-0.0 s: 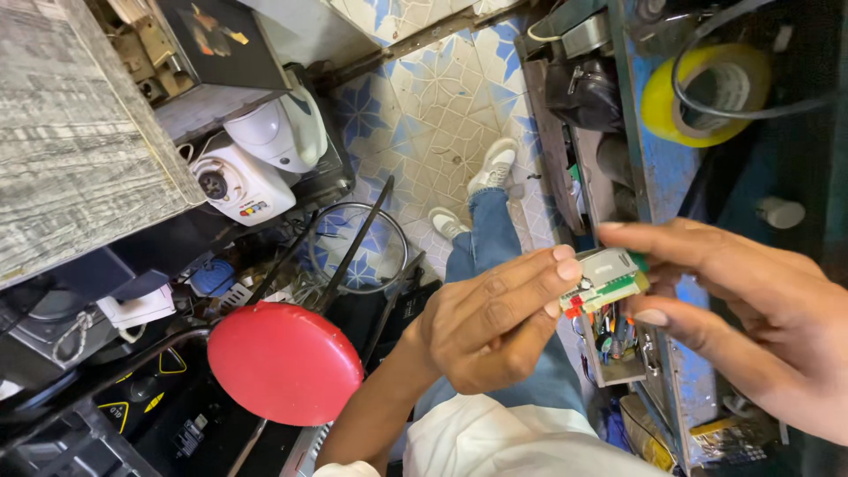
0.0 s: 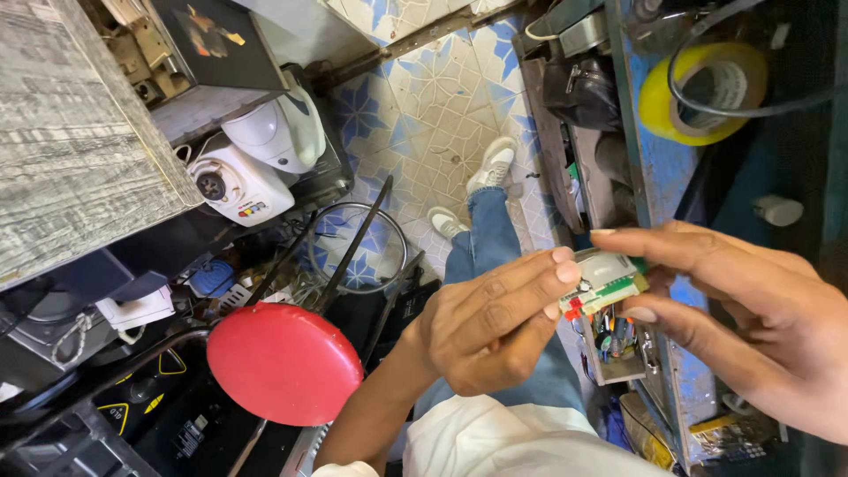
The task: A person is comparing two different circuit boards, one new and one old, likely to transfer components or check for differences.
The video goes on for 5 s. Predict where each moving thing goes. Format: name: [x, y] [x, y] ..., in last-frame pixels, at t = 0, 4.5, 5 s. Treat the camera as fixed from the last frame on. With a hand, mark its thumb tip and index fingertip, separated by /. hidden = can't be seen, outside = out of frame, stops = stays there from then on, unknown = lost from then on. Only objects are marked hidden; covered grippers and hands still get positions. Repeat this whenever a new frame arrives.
small green circuit module with metal shield: [602, 278] [331, 257] [325, 260]
left hand: [550, 307]/[544, 314] [343, 268]/[349, 257] [340, 268]/[343, 258]

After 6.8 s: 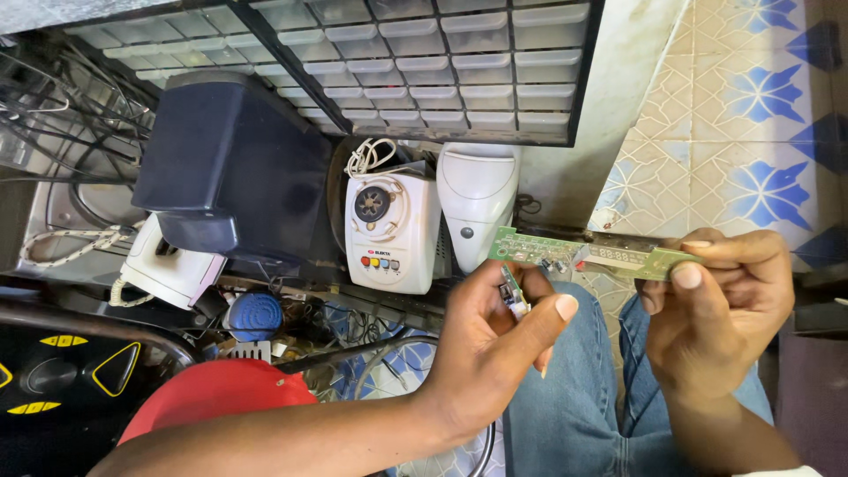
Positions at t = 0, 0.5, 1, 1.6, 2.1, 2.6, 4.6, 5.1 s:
small green circuit module with metal shield: [511, 293] [510, 291] [507, 284] [497, 279] [495, 276] hidden [538, 337] [546, 334]
long narrow green circuit board: [591, 256] [590, 263] [595, 264] [578, 269] [565, 267] [523, 280] [552, 341] [561, 342]
left hand: [570, 303]/[547, 293] [568, 298]/[540, 305] [561, 291]/[540, 297] [545, 281]/[561, 258] [549, 279]/[545, 299] [526, 266]/[524, 269] [566, 356]/[609, 336] [573, 361]/[616, 334]
right hand: [688, 266]/[702, 262] [689, 274]/[706, 269] [696, 282]/[704, 269] [685, 296]/[689, 292] [664, 284]/[660, 305] [595, 352]/[588, 347] outside outside

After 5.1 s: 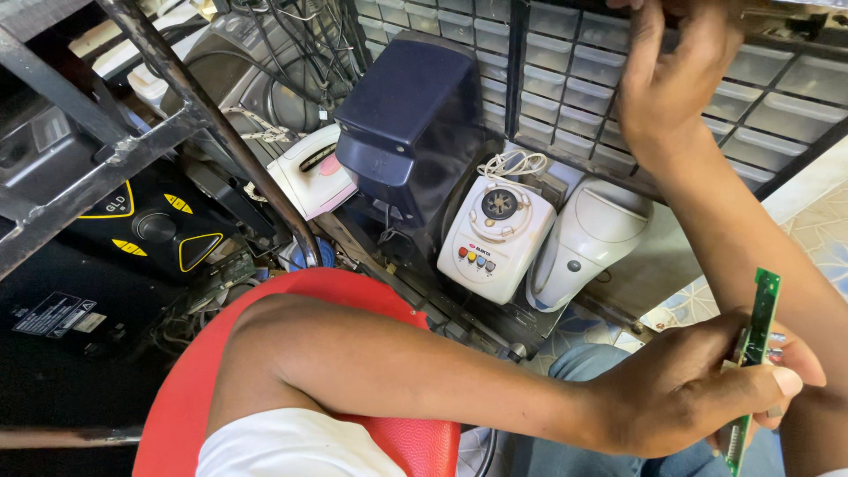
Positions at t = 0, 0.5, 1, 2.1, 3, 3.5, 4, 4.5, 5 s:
small green circuit module with metal shield: [735, 352] hidden hidden hidden hidden [584, 41] [587, 42] hidden hidden
long narrow green circuit board: [751, 364] [755, 365] [759, 366] [607, 121] [623, 30] [611, 15] [613, 17] [619, 15] [716, 145]
wide tan and green circuit board with digit display: hidden hidden hidden [712, 12] [701, 45] [670, 44] [713, 62] [723, 188] [786, 262]
left hand: [784, 377]/[806, 378] [788, 382]/[809, 389] [786, 389]/[805, 395] [641, 119]/[639, 131] [629, 58]/[637, 35] [616, 45]/outside [614, 45]/outside [615, 42]/[613, 27] [746, 155]/[738, 161]
right hand: outside/[641, 0] outside/[644, 7] [659, 6]/[660, 19] [684, 26]/[780, 7] [735, 51]/[755, 79] [687, 71]/[696, 86] [731, 88]/[753, 119] [745, 236]/[770, 256] [829, 325]/outside

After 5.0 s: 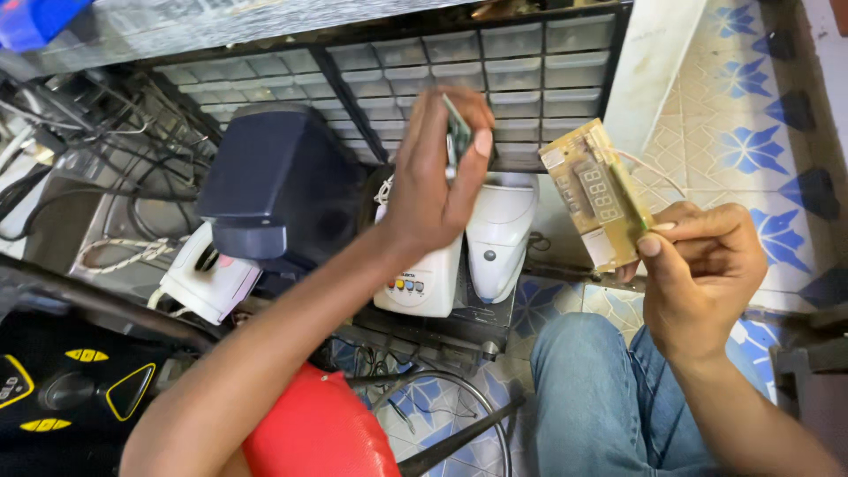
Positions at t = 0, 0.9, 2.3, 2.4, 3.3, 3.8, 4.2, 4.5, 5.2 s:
small green circuit module with metal shield: hidden [495, 243] [514, 272] [512, 269] [474, 238] [476, 241] [480, 237] stops
long narrow green circuit board: [457, 133] [490, 208] [532, 244] [527, 240] [488, 205] [492, 206] [496, 203] stops
wide tan and green circuit board with digit display: [596, 196] [582, 237] [634, 281] [626, 269] [577, 254] stops
left hand: [478, 133]/[486, 137] [545, 230]/[541, 217] [572, 275]/[600, 224] [570, 271]/[590, 215] [520, 220]/[501, 251] [523, 222]/[504, 255] [527, 220]/[510, 254] [525, 217]/[515, 247] [527, 216]/[522, 239]
right hand: [645, 238]/[673, 241] [636, 275]/[659, 267] [686, 298]/[693, 326] [683, 286]/[696, 314] [632, 271]/[644, 249] [635, 264]/[643, 245] [643, 282]/[660, 260] [641, 290]/[666, 271] [629, 295]/[649, 286]

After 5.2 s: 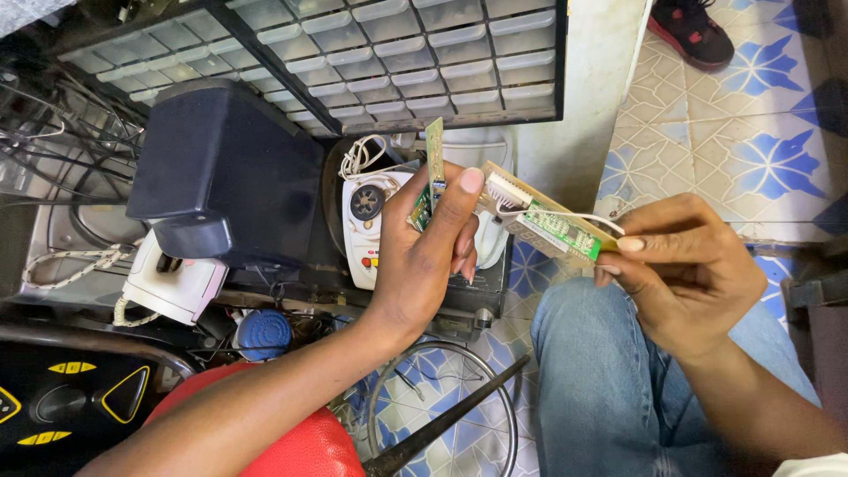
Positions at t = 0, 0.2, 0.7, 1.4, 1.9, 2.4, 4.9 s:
small green circuit module with metal shield: [424, 207] [423, 207] [426, 207] [433, 211] [445, 208] [380, 197] hidden
long narrow green circuit board: [435, 162] [434, 162] [435, 163] [443, 173] [452, 177] [375, 169] [477, 187]
wide tan and green circuit board with digit display: [546, 221] [549, 219] [550, 216] [550, 234] [520, 238] [435, 206] [478, 234]
left hand: [472, 178]/[475, 206] [471, 182]/[469, 213] [473, 180]/[468, 210] [477, 190]/[505, 189] [499, 209]/[490, 151] [408, 167]/[437, 178] [501, 234]/[477, 223]
right hand: [607, 257]/[629, 245] [606, 254]/[631, 241] [616, 252]/[646, 236] [621, 264]/[629, 266] [580, 277]/[584, 279] [553, 263]/[567, 243] [88, 120]/[95, 116]

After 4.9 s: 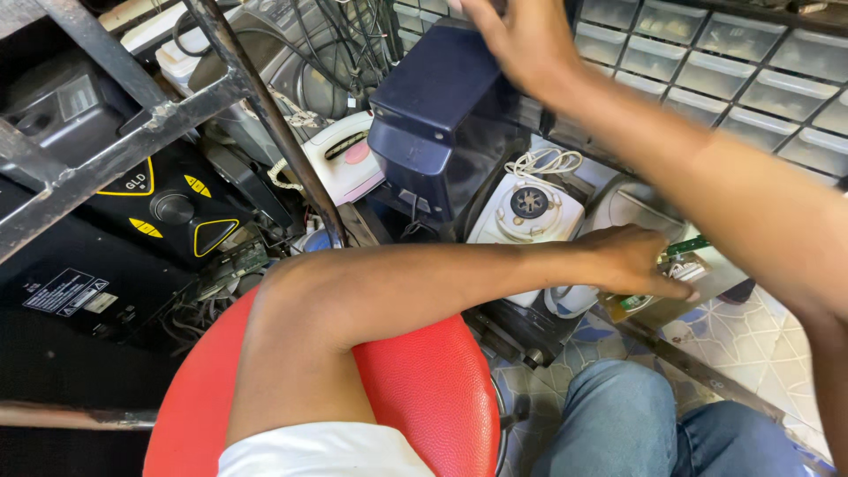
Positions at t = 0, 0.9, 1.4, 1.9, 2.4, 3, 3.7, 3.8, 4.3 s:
long narrow green circuit board: [685, 246] [659, 204] [642, 175] [641, 153] hidden hidden hidden hidden [679, 196]
wide tan and green circuit board with digit display: [656, 285] [660, 239] [663, 207] [660, 219] [636, 210] [642, 221] [629, 248] [625, 256] [646, 279]
small pale square circuit board: hidden [595, 239] [750, 165] [660, 169] [629, 139] hidden hidden hidden hidden
small green circuit board with orange coil: hidden hidden hidden hidden hidden hidden [532, 10] [566, 85] [714, 270]
left hand: [697, 298]/[649, 276] [664, 250]/[667, 244] [683, 163]/[691, 185] [682, 174]/[675, 185] [660, 155]/[652, 173] [673, 202]/[664, 199] [658, 229]/[654, 221] [659, 221]/[651, 219] [699, 228]/[706, 222]
right hand: [460, 8]/[469, 9] [637, 260]/[626, 248] [793, 172]/[788, 190] [692, 206]/[678, 190] [663, 114]/[654, 119] [524, 8]/outside [585, 4]/[582, 51] [615, 76]/[604, 104] [766, 270]/[730, 275]

